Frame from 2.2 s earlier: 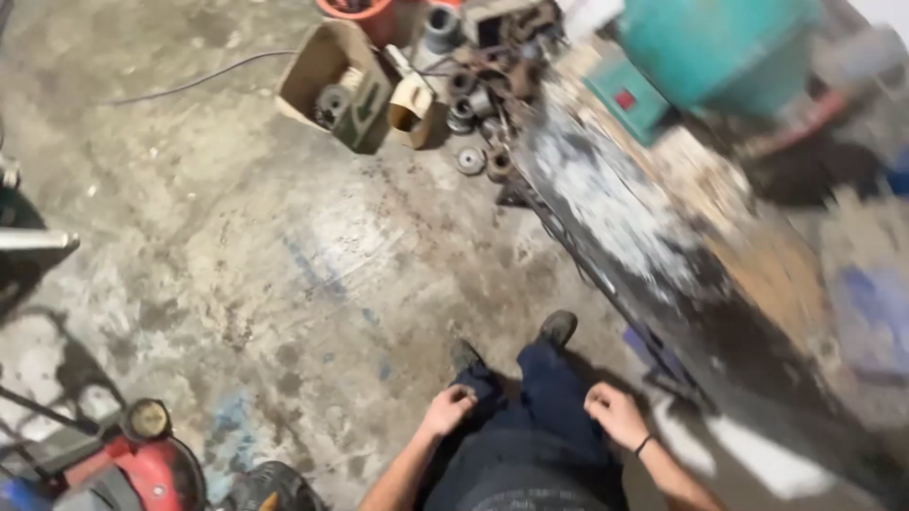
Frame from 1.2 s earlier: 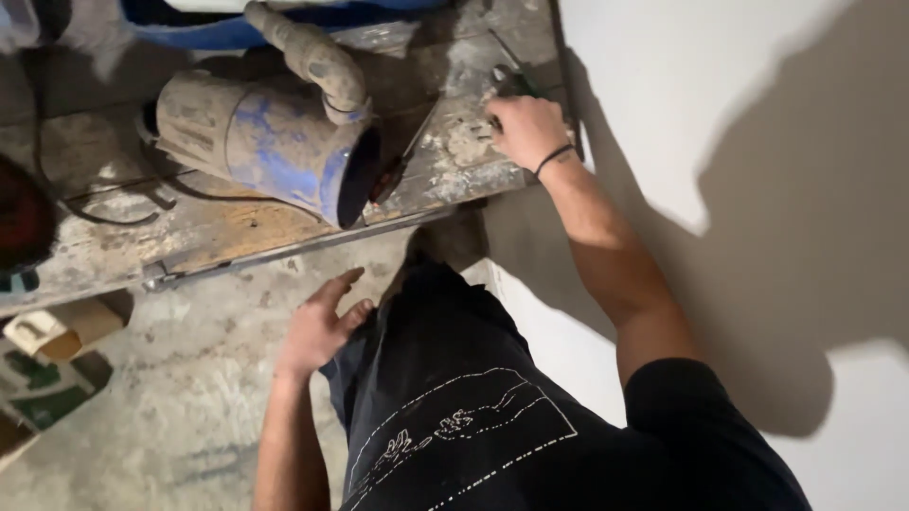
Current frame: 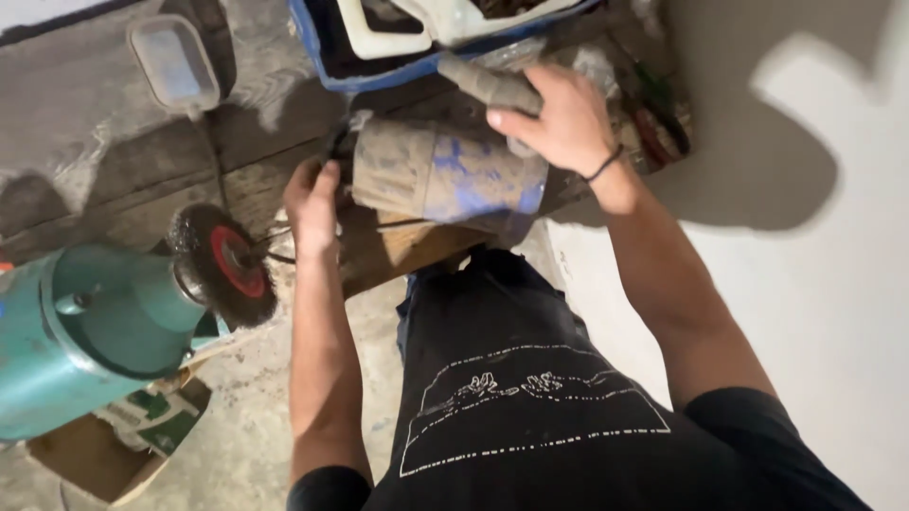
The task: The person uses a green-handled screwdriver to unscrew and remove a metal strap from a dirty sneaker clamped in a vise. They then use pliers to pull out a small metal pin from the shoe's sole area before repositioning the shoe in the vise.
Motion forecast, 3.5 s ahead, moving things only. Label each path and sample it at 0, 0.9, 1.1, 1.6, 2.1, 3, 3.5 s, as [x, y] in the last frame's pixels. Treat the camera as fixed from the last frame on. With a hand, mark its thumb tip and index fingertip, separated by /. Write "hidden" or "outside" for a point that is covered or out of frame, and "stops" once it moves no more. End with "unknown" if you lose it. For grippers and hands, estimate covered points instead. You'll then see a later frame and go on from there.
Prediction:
dirty blue submersible pump: [447, 170] [441, 192] [444, 186] [461, 184] [440, 192] stops
orange and black screwdriver: [521, 181] [521, 181] [521, 181] [499, 200] [672, 154] [642, 162] [643, 159]
left hand: [331, 167]/[332, 157] [436, 253]/[398, 214] [480, 243]/[455, 185] [479, 231]/[439, 177] [406, 282]/[380, 265] [463, 227]/[455, 187] [463, 226]/[455, 188]
right hand: [492, 118]/[517, 85] [529, 151]/[524, 114] [529, 157]/[525, 132] [498, 234]/[495, 211] [688, 174]/[687, 131] [664, 164]/[590, 179] [662, 160]/[584, 173]

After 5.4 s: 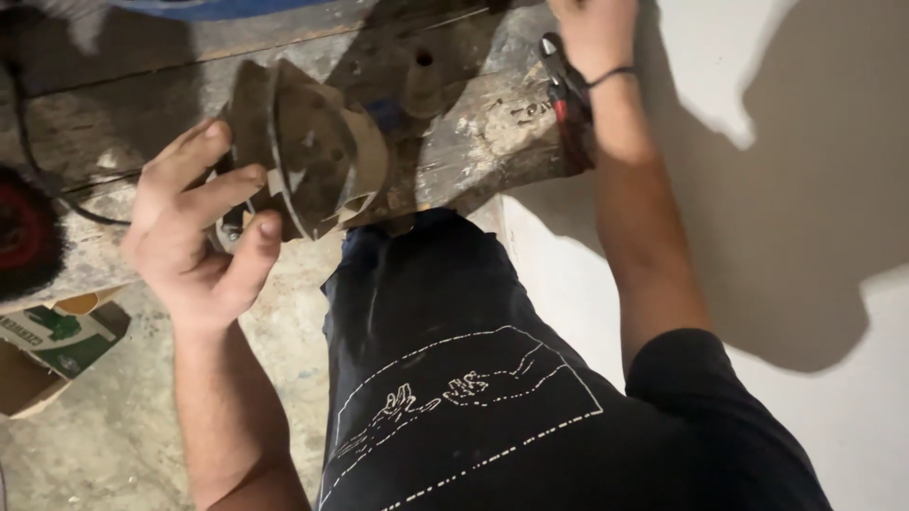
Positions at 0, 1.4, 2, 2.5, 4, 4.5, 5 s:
dirty blue submersible pump: [305, 149] [260, 168] [239, 176] [245, 182] [286, 191] [286, 200] [294, 191]
green-handled screwdriver: hidden [431, 176] [413, 174] [408, 188] [479, 207] [467, 206] [456, 204]
left hand: [277, 209]/[251, 172] [282, 243]/[297, 214] [286, 223]/[293, 198] [295, 227]/[303, 203] [315, 269]/[275, 177] [311, 271]/[279, 182] [339, 271]/[300, 173]

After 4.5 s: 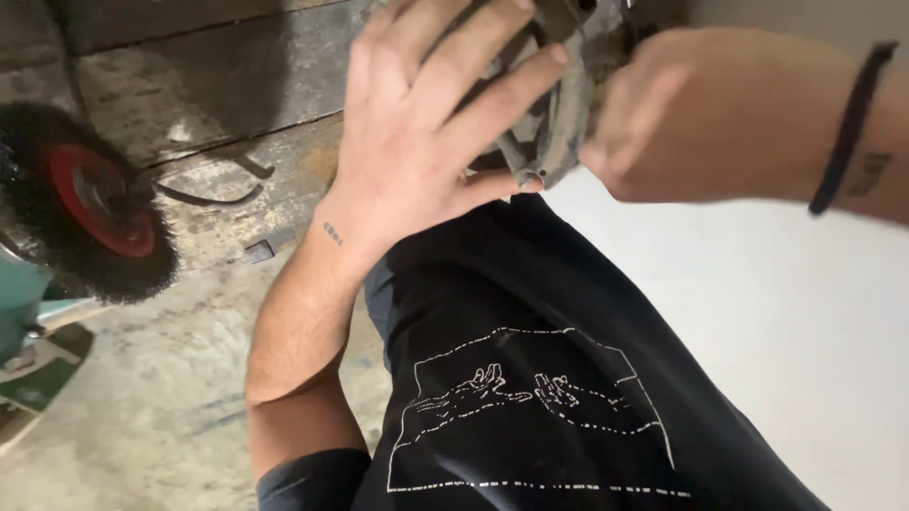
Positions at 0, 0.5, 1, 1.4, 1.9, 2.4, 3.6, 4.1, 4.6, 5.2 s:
dirty blue submersible pump: [533, 92] [542, 82] [547, 86] [546, 83] [550, 74] [547, 81] [559, 83] [551, 82] [559, 79] [555, 88]
green-handled screwdriver: [623, 132] [672, 119] [661, 134] [653, 145] hidden hidden [687, 124] [685, 125] [683, 127] [694, 146]
left hand: [517, 192]/[547, 63] [563, 187]/[553, 58] [565, 175]/[555, 55] [559, 181]/[554, 59] [562, 178]/[559, 49] [564, 179]/[556, 54] [549, 172]/[560, 46] [546, 166]/[550, 43] [529, 178]/[559, 48] [548, 181]/[556, 61]
right hand: [656, 97]/[678, 86] [612, 166]/[661, 158] [631, 139]/[637, 123] [614, 192]/[671, 187] [658, 102]/[661, 94] [666, 134]/[670, 128] [603, 155]/[661, 136] [630, 130]/[647, 105] [626, 160]/[666, 146] [637, 156]/[676, 152]

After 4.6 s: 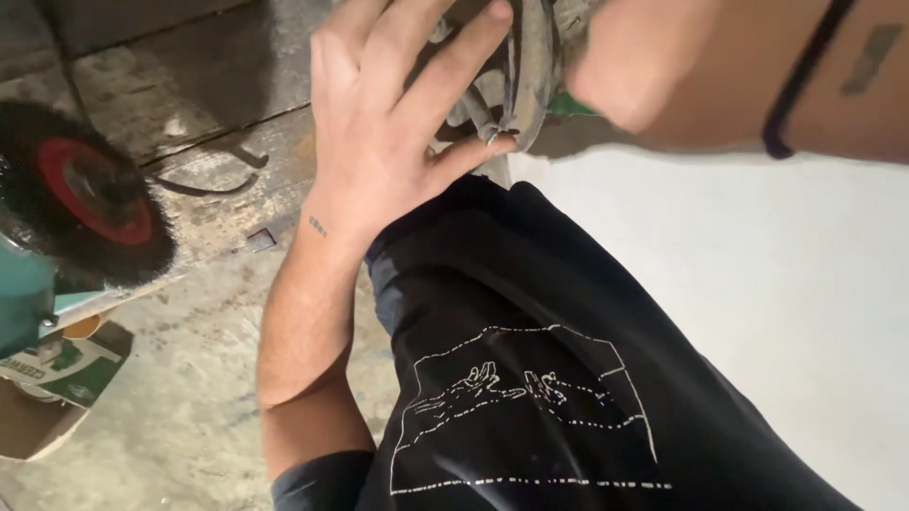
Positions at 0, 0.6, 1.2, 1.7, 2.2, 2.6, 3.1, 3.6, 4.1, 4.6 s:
dirty blue submersible pump: [497, 64] [496, 73] [495, 80] [489, 81] [533, 67] stops
green-handled screwdriver: [568, 105] [587, 122] [611, 111] [577, 123] [373, 258] [313, 297] [273, 324] [273, 324] [277, 311] [401, 447]
left hand: [492, 166]/[490, 33] [510, 167]/[492, 46] [511, 174]/[493, 51] [512, 157]/[483, 43] [388, 223]/[357, 204] [391, 239]/[355, 215] [380, 369]/[352, 365] [469, 437]/[456, 437] [409, 421]/[387, 415] [417, 331]/[406, 308]
right hand: [595, 135]/[636, 115] [605, 130]/[647, 120] [610, 127]/[649, 124] [579, 126]/[593, 105] [628, 177]/[608, 159] [539, 150]/[526, 136] [424, 217]/[418, 215] [334, 331]/[340, 328] [310, 279]/[305, 267] [437, 351]/[425, 323]

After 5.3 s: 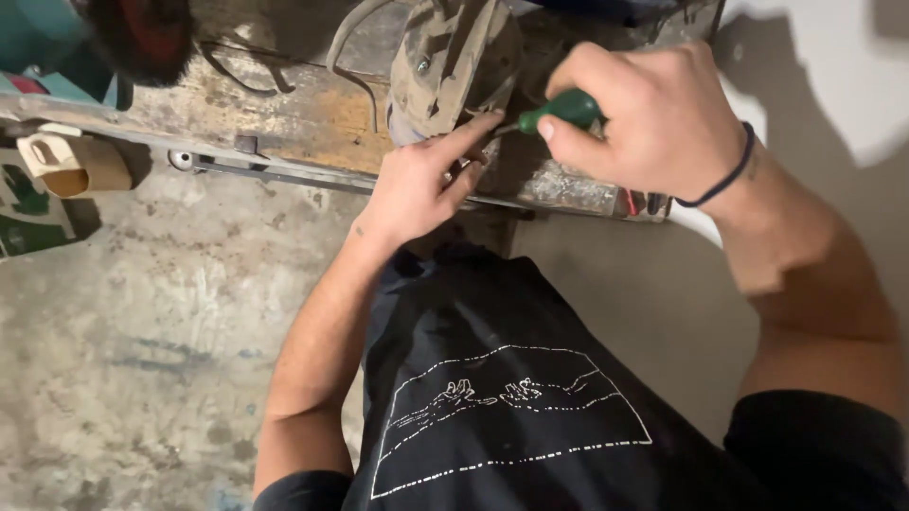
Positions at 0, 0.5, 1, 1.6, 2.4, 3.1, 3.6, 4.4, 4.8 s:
dirty blue submersible pump: [452, 68] [489, 70] [484, 69] [453, 58] [429, 83] [419, 85] stops
green-handled screwdriver: [554, 115] [651, 84] [630, 68] [523, 87] [499, 87] [498, 103] [501, 103] [506, 101] [508, 95]
left hand: [474, 167]/[491, 108] [487, 174]/[518, 115] [490, 174]/[515, 113] [489, 122]/[504, 80] [498, 133]/[487, 108] [501, 128]/[485, 103] [501, 120]/[486, 89] stops
right hand: [544, 122]/[574, 101] [559, 115]/[586, 92] [555, 109]/[581, 82] [531, 126]/[566, 93] [514, 132]/[531, 103] [529, 131]/[541, 107] [550, 111]/[558, 109] [538, 121]/[545, 101] [552, 109]/[562, 88]

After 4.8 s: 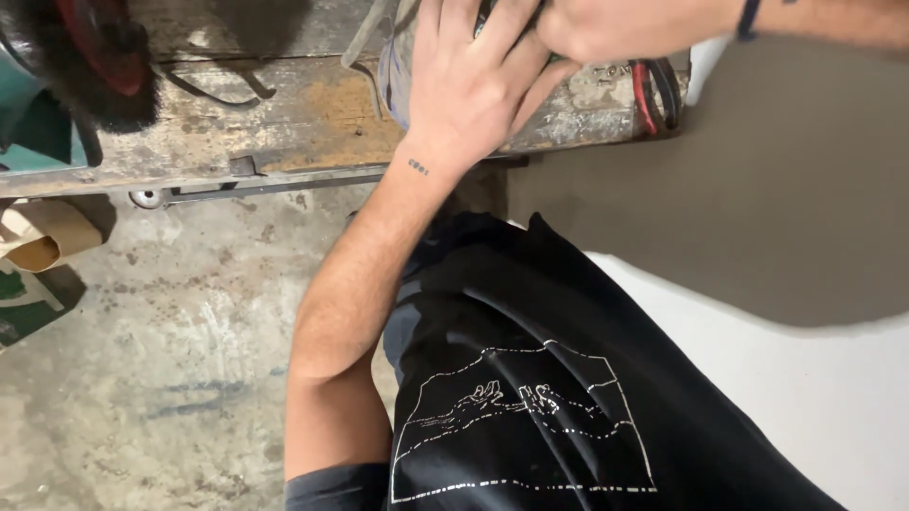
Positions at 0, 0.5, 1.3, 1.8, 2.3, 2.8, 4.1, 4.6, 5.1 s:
dirty blue submersible pump: [443, 50] [444, 44] [457, 45] [451, 44] [451, 46] [459, 42] [494, 32] [526, 29] [523, 39]
green-handled screwdriver: [573, 31] [571, 23] [569, 36] [567, 44] [577, 32] [585, 35] [574, 54] [617, 19] [659, 25]
left hand: [556, 65]/[533, 36] [551, 54]/[538, 18] [557, 71]/[544, 35] [555, 65]/[544, 28] [556, 67]/[551, 23] [563, 74]/[547, 40] [576, 63]/[557, 34] [578, 62]/[554, 35] [586, 63]/[562, 33]
right hand: [585, 43]/[595, 15] [570, 27]/[580, 6] [565, 67]/[568, 51] [577, 43]/[590, 27] [571, 83]/[607, 63] [563, 91]/[587, 58] [580, 70]/[591, 46] [596, 68]/[585, 49] [628, 56]/[608, 49]

